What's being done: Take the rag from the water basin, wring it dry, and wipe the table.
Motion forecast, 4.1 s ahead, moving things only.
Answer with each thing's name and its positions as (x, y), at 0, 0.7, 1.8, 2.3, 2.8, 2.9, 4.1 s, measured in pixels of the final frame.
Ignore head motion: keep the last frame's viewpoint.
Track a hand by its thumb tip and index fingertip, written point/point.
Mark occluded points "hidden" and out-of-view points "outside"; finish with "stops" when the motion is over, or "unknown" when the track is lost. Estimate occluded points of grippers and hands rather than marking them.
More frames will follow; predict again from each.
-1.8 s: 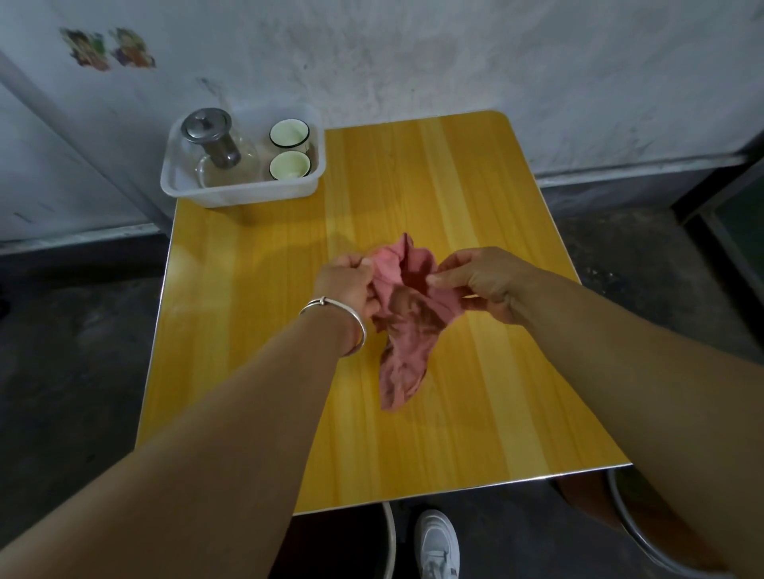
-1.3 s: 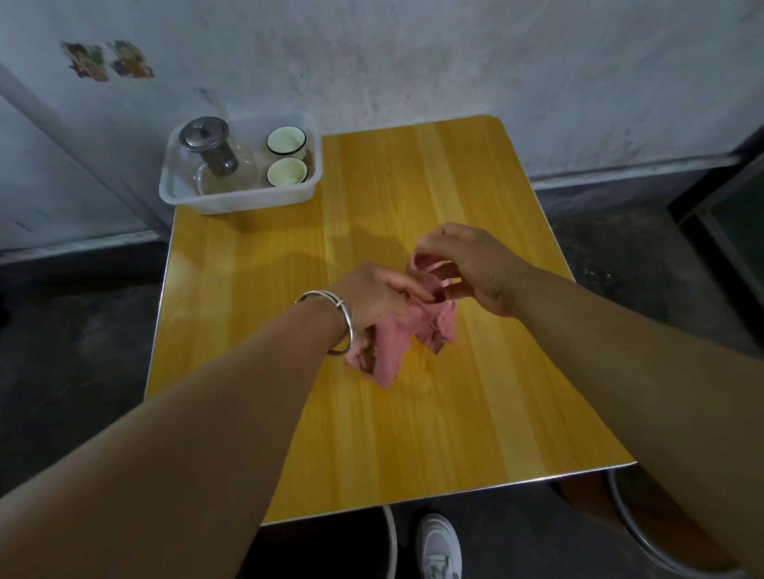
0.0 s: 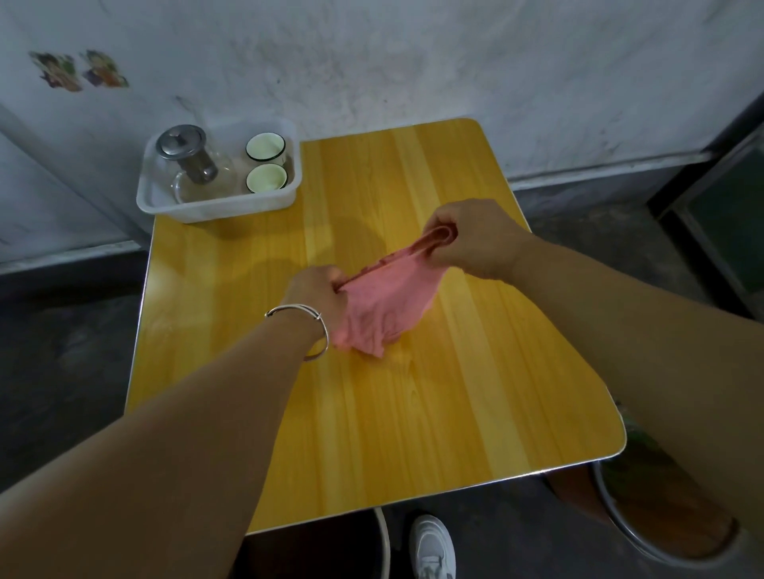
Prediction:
pink rag: (392, 293) (407, 283) (459, 261) (458, 283) (432, 223) (411, 219) (421, 193)
left hand: (338, 287)/(349, 285) (363, 261)/(366, 273) (405, 295)/(430, 274) (384, 290)/(384, 268) (361, 258)/(354, 239) (360, 257)/(352, 237) (371, 253)/(371, 235)
right hand: (426, 251)/(425, 239) (437, 241)/(440, 236) (498, 266)/(470, 258) (405, 290)/(441, 261) (403, 226)/(422, 200) (383, 226)/(393, 198) (402, 194)/(407, 172)

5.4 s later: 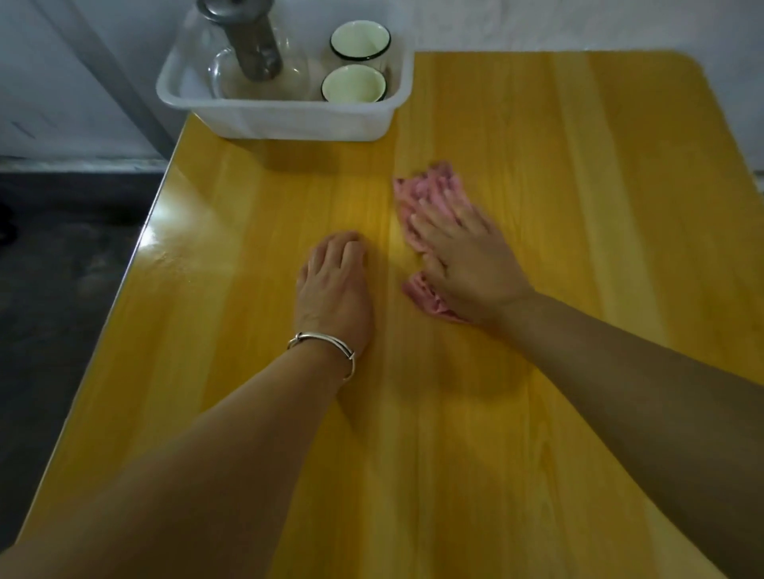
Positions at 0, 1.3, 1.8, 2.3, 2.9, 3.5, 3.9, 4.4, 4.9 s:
pink rag: (432, 227) (255, 259) (322, 209) (220, 199) (232, 211) (206, 301) (112, 382) (378, 332) (253, 402)
left hand: (353, 266)/(360, 243) (213, 321)/(223, 299) (191, 318)/(218, 291) (176, 324)/(207, 301) (156, 355)/(192, 344) (96, 472)/(151, 466) (27, 499)/(85, 501) (130, 456)/(179, 422) (54, 497)/(109, 453)
right hand: (425, 248)/(409, 205) (229, 290)/(231, 248) (282, 217)/(308, 175) (197, 208)/(195, 170) (199, 230)/(215, 193) (181, 314)/(190, 273) (107, 453)/(126, 410) (331, 356)/(376, 308) (223, 464)/(265, 387)

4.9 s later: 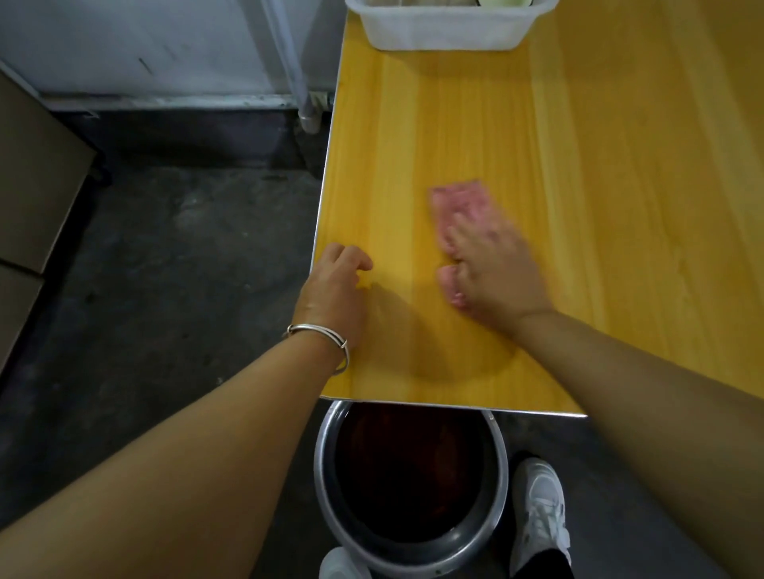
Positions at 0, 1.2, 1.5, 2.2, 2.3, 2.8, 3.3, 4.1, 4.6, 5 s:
pink rag: (463, 229) (335, 298) (552, 309) (730, 300) (730, 298) outside outside (661, 205) outside (749, 368)
left hand: (337, 286)/(366, 261) (303, 324)/(321, 306) (373, 345)/(384, 310) (590, 340)/(601, 315) (636, 344)/(642, 319) outside outside (654, 260)/(654, 220) (714, 324)/(757, 285) (613, 347)/(652, 307)
right hand: (457, 262)/(455, 231) (317, 376)/(308, 325) (542, 347)/(537, 298) (710, 329)/(695, 297) (686, 332)/(679, 299) outside outside (656, 261)/(615, 251) outside (708, 386)/(717, 386)

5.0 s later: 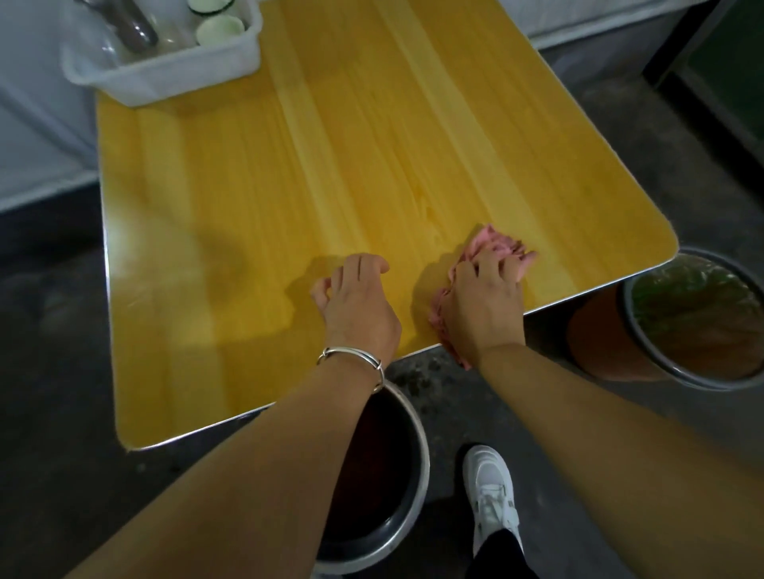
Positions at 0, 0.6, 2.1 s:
pink rag: (482, 275) (275, 362) (324, 490)
left hand: (362, 302)/(382, 258) (217, 353)/(239, 314) (249, 472)/(275, 425)
right hand: (461, 300)/(471, 298) (244, 384)/(246, 365) (272, 474)/(288, 481)

